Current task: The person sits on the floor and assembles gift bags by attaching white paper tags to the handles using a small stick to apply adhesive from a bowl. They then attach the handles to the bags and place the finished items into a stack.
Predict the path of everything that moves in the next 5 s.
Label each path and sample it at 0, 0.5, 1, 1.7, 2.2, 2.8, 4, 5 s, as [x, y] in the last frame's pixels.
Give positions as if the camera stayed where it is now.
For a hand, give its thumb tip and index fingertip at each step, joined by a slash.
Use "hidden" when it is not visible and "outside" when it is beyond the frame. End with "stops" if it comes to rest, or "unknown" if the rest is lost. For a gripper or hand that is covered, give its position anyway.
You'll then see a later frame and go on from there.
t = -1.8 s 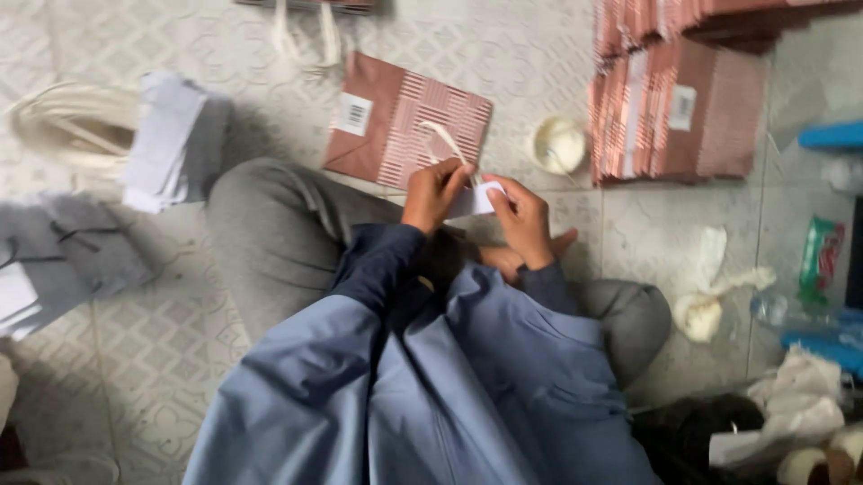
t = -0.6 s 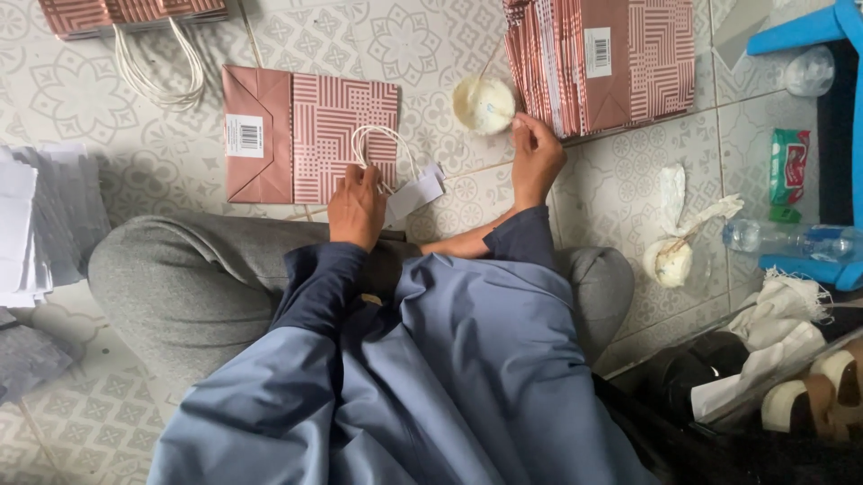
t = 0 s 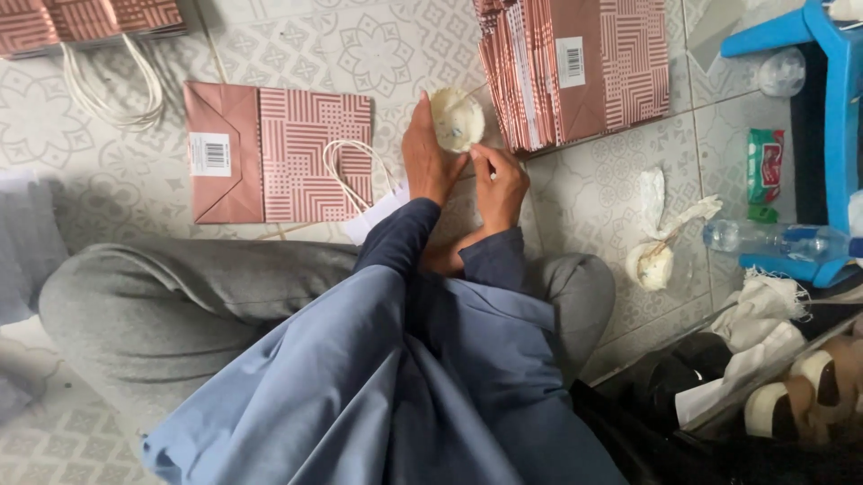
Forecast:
white cord handle with paper tag: [376, 209] [376, 209] [376, 209] [390, 205] [389, 184] [390, 180] stops
small blue-tipped glue stick: [465, 141] [472, 135] [471, 128] [470, 192] [404, 199] [377, 212] [399, 206] [423, 188]
left hand: [468, 151]/[421, 94] [465, 150]/[419, 95] [463, 152]/[421, 96] [388, 239]/[377, 202] [373, 216]/[357, 191] stops
right hand: [473, 149]/[473, 142] [485, 134]/[478, 132] [486, 135]/[478, 131] [503, 208]/[503, 196] [426, 205]/[425, 198] [390, 224]/[384, 218] [414, 222]/[412, 225] [442, 211]/[444, 214]

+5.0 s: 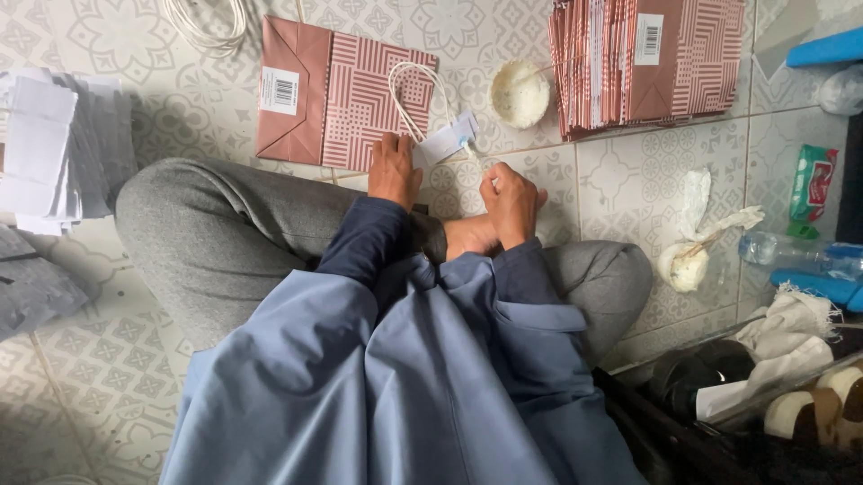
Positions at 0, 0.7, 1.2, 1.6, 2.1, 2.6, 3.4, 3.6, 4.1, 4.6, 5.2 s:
white cord handle with paper tag: [441, 139] [442, 138] [446, 139] [444, 139] [444, 139] [443, 138] [440, 139] [444, 140] [446, 140] [430, 17] [428, 17]
small blue-tipped glue stick: [473, 155] [444, 167] [433, 176] [433, 179] [437, 178] [445, 170] [441, 163] [453, 164] [549, 123] [546, 117] [533, 99]
left hand: [417, 172]/[410, 149] [417, 171]/[410, 149] [411, 173]/[410, 145] [408, 172]/[409, 146] [405, 173]/[410, 144] [407, 176]/[408, 147] [406, 174]/[407, 148] [405, 174]/[407, 155] [410, 164]/[408, 147] [430, 79]/[426, 36] [499, 127]/[501, 52]
right hand: [488, 180]/[490, 183] [459, 188]/[460, 188] [449, 195]/[448, 195] [458, 191]/[451, 193] [477, 184]/[477, 196] [466, 180]/[477, 199] [455, 191]/[463, 201] [471, 182]/[472, 190] [562, 154]/[556, 145] [555, 124]/[557, 127] [545, 105]/[541, 114]

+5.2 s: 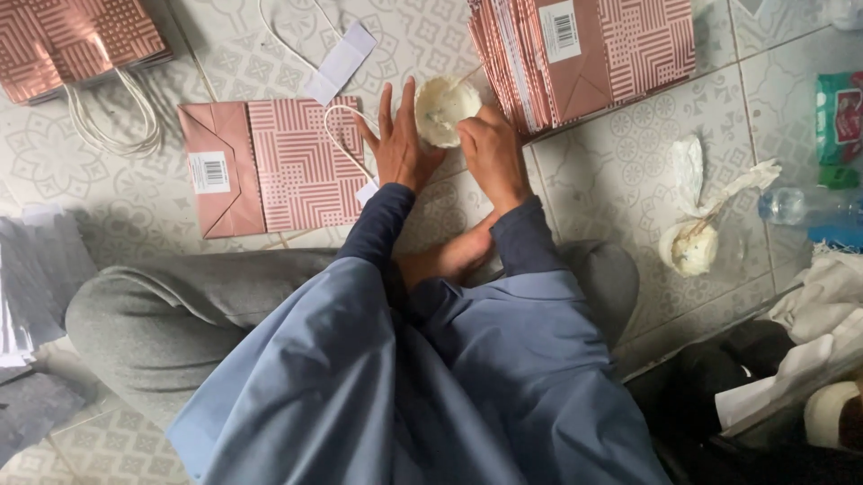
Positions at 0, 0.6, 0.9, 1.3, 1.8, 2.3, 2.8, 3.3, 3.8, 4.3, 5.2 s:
small blue-tipped glue stick: [452, 124] [449, 122] [450, 124] [448, 131] [446, 176] [404, 193] [423, 174] [426, 171] [414, 181] [401, 194] [377, 214]
left hand: [437, 152]/[409, 83] [439, 152]/[406, 82] [437, 155]/[406, 83] [436, 152]/[406, 82] [359, 210]/[353, 183] [373, 214]/[354, 190] stops
right hand: [466, 127]/[464, 137] [466, 124]/[462, 131] [470, 125]/[463, 133] [466, 131]/[459, 137] [478, 177]/[474, 170] [429, 205]/[423, 201] [442, 187]/[435, 180] [446, 187]/[440, 181] [437, 195]/[428, 189] [436, 201]/[427, 198] [399, 227]/[391, 223]

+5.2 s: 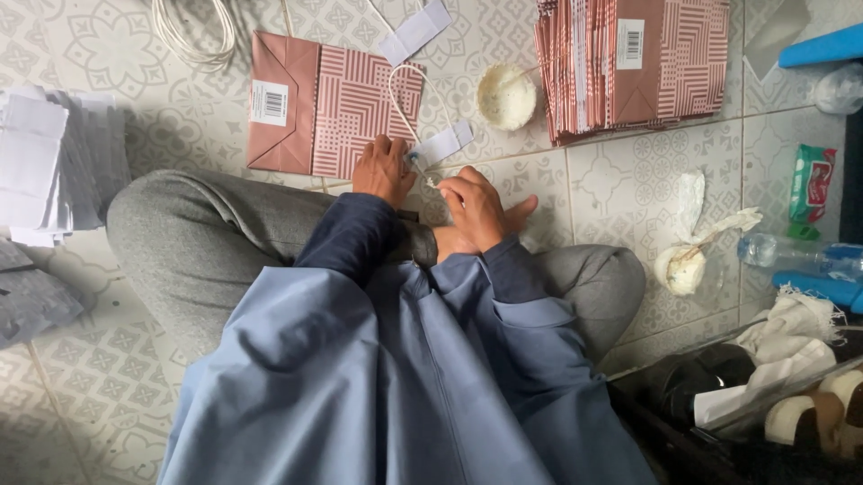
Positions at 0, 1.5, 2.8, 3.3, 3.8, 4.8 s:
small blue-tipped glue stick: [426, 175] [451, 162] [464, 157] [463, 161] [467, 156] [523, 111]
left hand: [411, 175]/[402, 153] [409, 175]/[402, 153] [409, 174]/[402, 153] [410, 174]/[402, 153] [411, 175]/[402, 153] [402, 147]/[402, 145]
right hand: [444, 191]/[438, 186] [479, 176]/[481, 182] [492, 169]/[491, 167] [485, 175]/[480, 178] [492, 169]/[483, 169] [530, 142]/[528, 129]

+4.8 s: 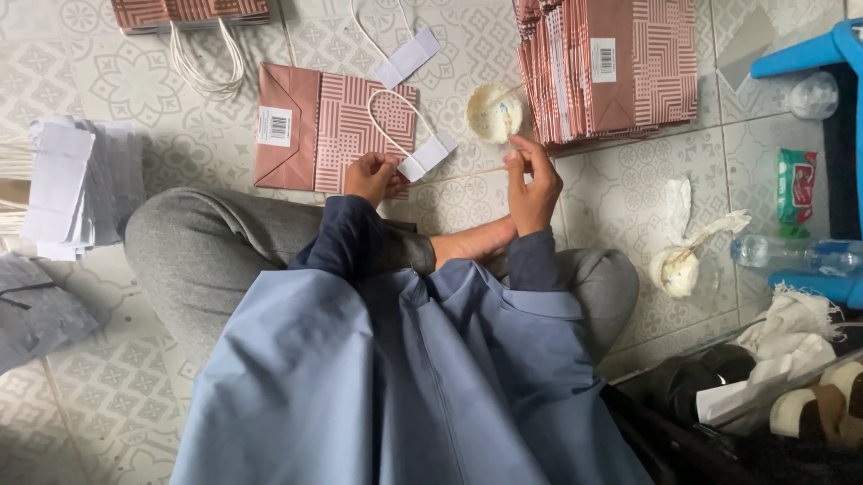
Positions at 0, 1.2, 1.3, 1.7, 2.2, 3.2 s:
white cord handle with paper tag: [422, 152] [508, 153] [482, 146] [443, 174] [434, 182] [405, 180]
left hand: [398, 164]/[398, 162] [412, 166]/[373, 106] [406, 166]/[376, 108] [406, 170]/[383, 158] [390, 163]/[387, 162] [397, 161]/[399, 157]
right hand: [515, 151]/[512, 139] [524, 151]/[518, 145] [520, 151]/[516, 138] [479, 178]/[476, 171] [471, 179]/[466, 172] [448, 163]/[433, 153]

